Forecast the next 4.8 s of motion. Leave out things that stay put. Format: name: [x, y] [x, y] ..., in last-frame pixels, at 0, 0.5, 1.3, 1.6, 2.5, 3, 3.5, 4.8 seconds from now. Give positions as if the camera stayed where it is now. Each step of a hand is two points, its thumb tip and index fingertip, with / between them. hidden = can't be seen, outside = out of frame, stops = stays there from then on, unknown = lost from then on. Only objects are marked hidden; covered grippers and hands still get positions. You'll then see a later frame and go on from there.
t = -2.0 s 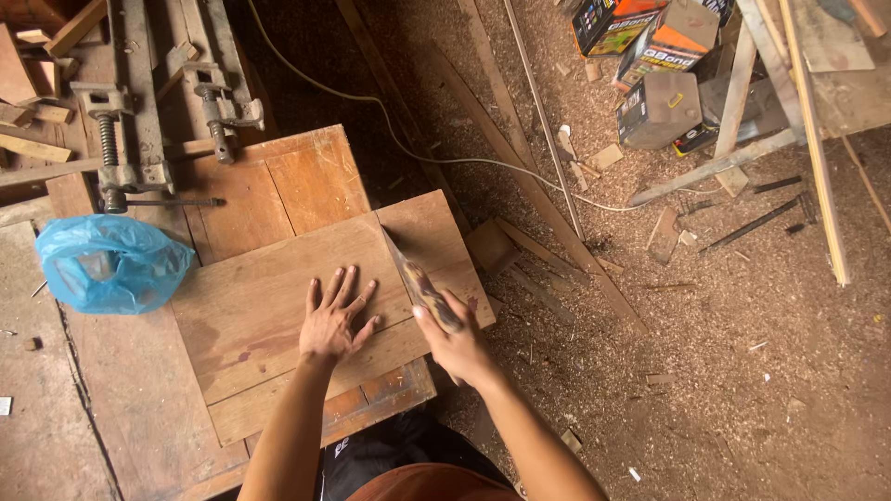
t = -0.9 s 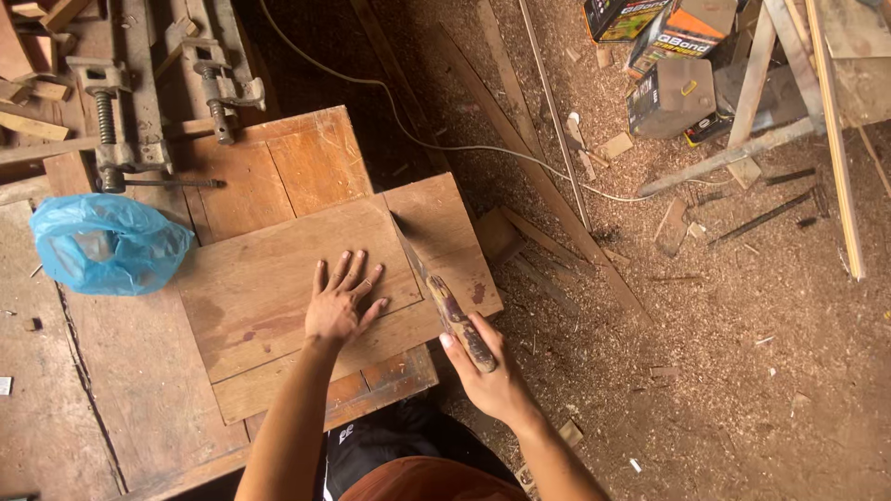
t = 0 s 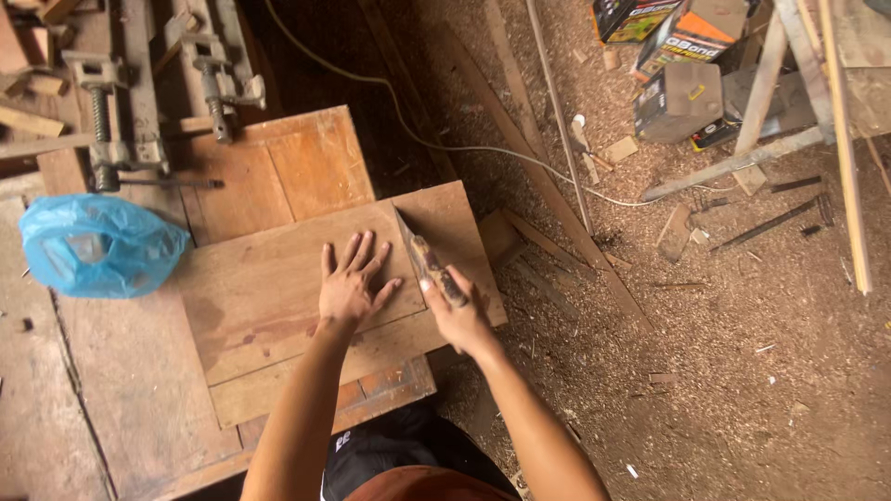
hand saw with worn wooden handle: [423, 253] [435, 309] [420, 266] [430, 278] [438, 303] [446, 331] [420, 264] [435, 263]
left hand: [399, 281]/[386, 240] [390, 283]/[385, 248] [396, 291]/[386, 252] [401, 291]/[395, 263] [392, 272]/[383, 239] [394, 272]/[382, 244] [391, 272]/[381, 244] [403, 286]/[397, 256]
right hand: [424, 282]/[429, 296] [435, 352]/[439, 338] [416, 293]/[419, 293] [420, 302]/[424, 288] [437, 348]/[438, 341] [443, 395]/[445, 394] [409, 299]/[414, 302] [422, 276]/[432, 287]

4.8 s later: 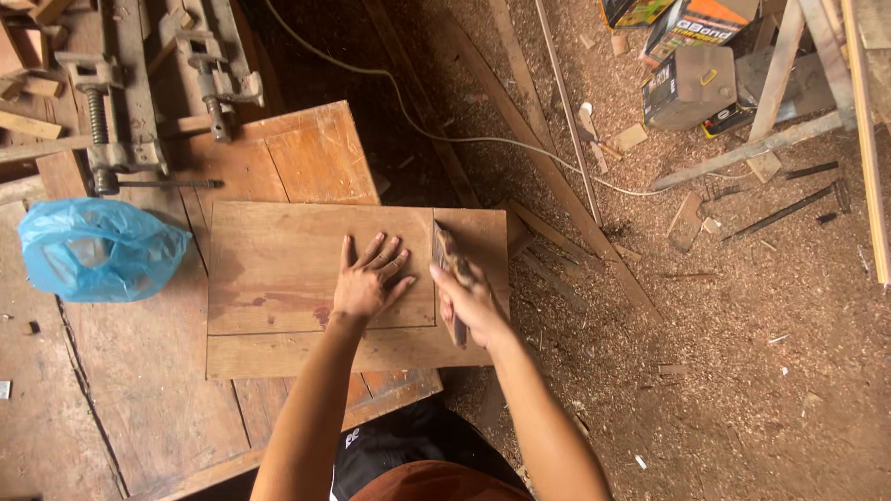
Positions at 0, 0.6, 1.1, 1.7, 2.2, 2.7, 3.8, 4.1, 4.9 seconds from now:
hand saw with worn wooden handle: [447, 257] [448, 254] [439, 260] [433, 253] [429, 258] [429, 244] [455, 308] [452, 290] [443, 270]
left hand: [413, 280]/[405, 249] [413, 277]/[404, 246] [408, 270]/[395, 242] [432, 371]/[414, 283] [425, 368]/[425, 297] [422, 370]/[423, 302] [423, 363]/[421, 296] [424, 363]/[422, 297] [417, 355]/[419, 291]
right hand: [434, 271]/[444, 282] [443, 230]/[450, 254] [425, 292]/[436, 293] [421, 287]/[427, 288] [422, 284]/[432, 294] [418, 258]/[424, 268] [455, 356]/[456, 338] [457, 330]/[452, 321] [443, 302]/[444, 305]

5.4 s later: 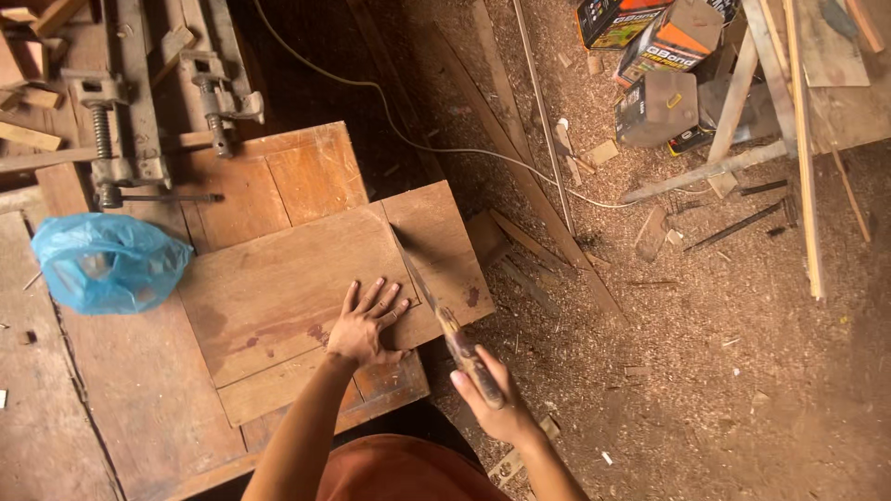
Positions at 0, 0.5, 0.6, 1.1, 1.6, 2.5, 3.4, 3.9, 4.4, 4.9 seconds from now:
hand saw with worn wooden handle: [447, 320] [417, 257] [429, 288] [417, 260] [450, 324] [442, 311] [433, 290] [423, 291] [413, 252] [445, 309]
left hand: [407, 360]/[406, 300] [408, 351]/[411, 293] [410, 349]/[408, 292] [404, 351]/[411, 294] [404, 365]/[411, 308] [402, 354]/[405, 297] [404, 346]/[403, 291] [403, 345]/[403, 289] [401, 341]/[404, 284] [398, 350]/[408, 295]
right hand: [455, 370]/[456, 371] [413, 293]/[416, 285] [431, 331]/[435, 300] [416, 290]/[421, 274] [447, 373]/[444, 362] [446, 355]/[441, 330] [437, 331]/[433, 322] [419, 334]/[420, 318] [405, 285]/[411, 291] [444, 336]/[446, 312]

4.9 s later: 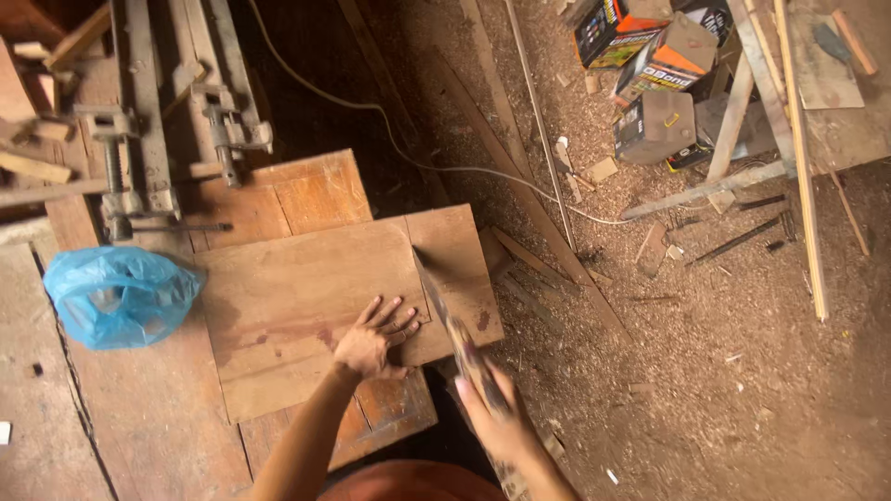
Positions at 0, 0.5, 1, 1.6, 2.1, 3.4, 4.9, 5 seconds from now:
hand saw with worn wooden handle: [457, 334] [443, 323] [426, 279] [462, 332] [451, 328] [458, 319] stops
left hand: [408, 372]/[416, 316] [409, 368]/[415, 316] [410, 361]/[413, 311] [411, 371]/[417, 317] [386, 320]/[372, 285] [355, 342]/[339, 304] [306, 348]/[280, 311] [307, 347]/[280, 311]
right hand: [456, 362]/[457, 337] [438, 368]/[444, 372] [424, 316]/[428, 321] [466, 387]/[467, 394] [447, 378]/[458, 387] [452, 365]/[467, 376] stops

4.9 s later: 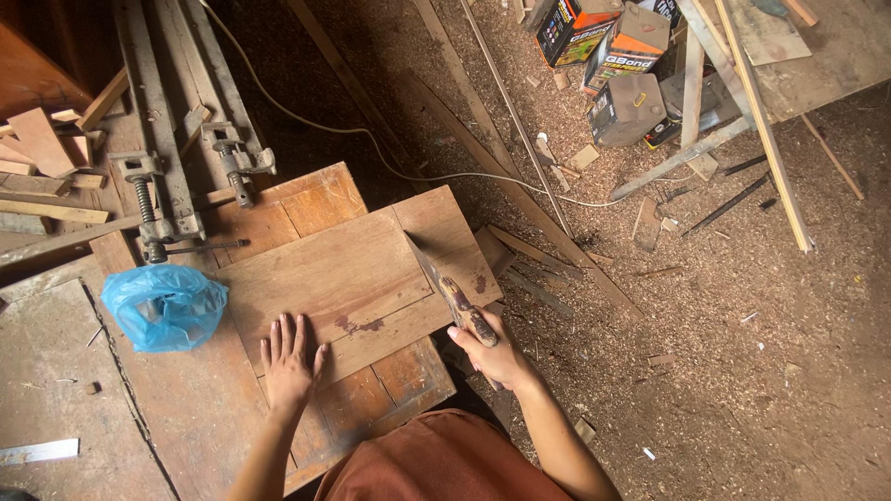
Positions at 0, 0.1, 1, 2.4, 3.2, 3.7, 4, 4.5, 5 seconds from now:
hand saw with worn wooden handle: [452, 292] [453, 293] [452, 290] [428, 264] [445, 277] [410, 234] [440, 265] [439, 264] [435, 259]
left hand: [325, 344]/[298, 313] [325, 343]/[298, 313] [373, 319]/[351, 288] [407, 313]/[400, 282] [407, 325]/[400, 290] [403, 325]/[395, 289] [401, 331]/[399, 293] [396, 277]/[370, 247] [401, 263]/[379, 235]
right hand: [452, 334]/[464, 340] [452, 335]/[462, 341] [453, 330]/[468, 337] [429, 298]/[428, 291] [449, 317]/[448, 314] [407, 255]/[415, 265] [441, 300]/[446, 305] stops

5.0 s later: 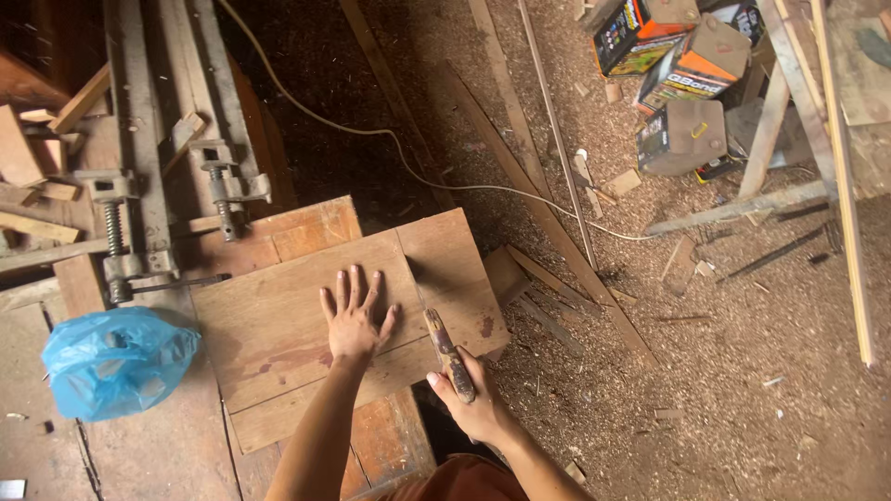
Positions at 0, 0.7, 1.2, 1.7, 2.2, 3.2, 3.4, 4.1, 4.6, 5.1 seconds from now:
hand saw with worn wooden handle: [436, 327] [437, 319] [433, 317] [420, 309] [418, 304] [418, 303] [420, 301] [411, 295] stops
rectangular plywood board with marked lines: [351, 328] [361, 318] [361, 313] [343, 310] [341, 308] [348, 309] [350, 307] [340, 299] [332, 302] [344, 298]
left hand: [398, 306]/[377, 268] [260, 292]/[212, 285] [226, 272]/[203, 259] [293, 288]/[237, 272] [388, 322]/[354, 282] [200, 261]/[203, 273] [209, 264]/[206, 271] [205, 272]/[212, 273] [262, 247]/[243, 246] [264, 216]/[246, 241]
right hand: [431, 377]/[444, 382] [428, 368]/[442, 373] [423, 366]/[436, 373] [408, 355]/[421, 363] [403, 349]/[413, 357] [412, 352]/[419, 361] [414, 351]/[421, 357] [405, 346]/[414, 353] [402, 342]/[413, 347] [405, 338]/[414, 344]

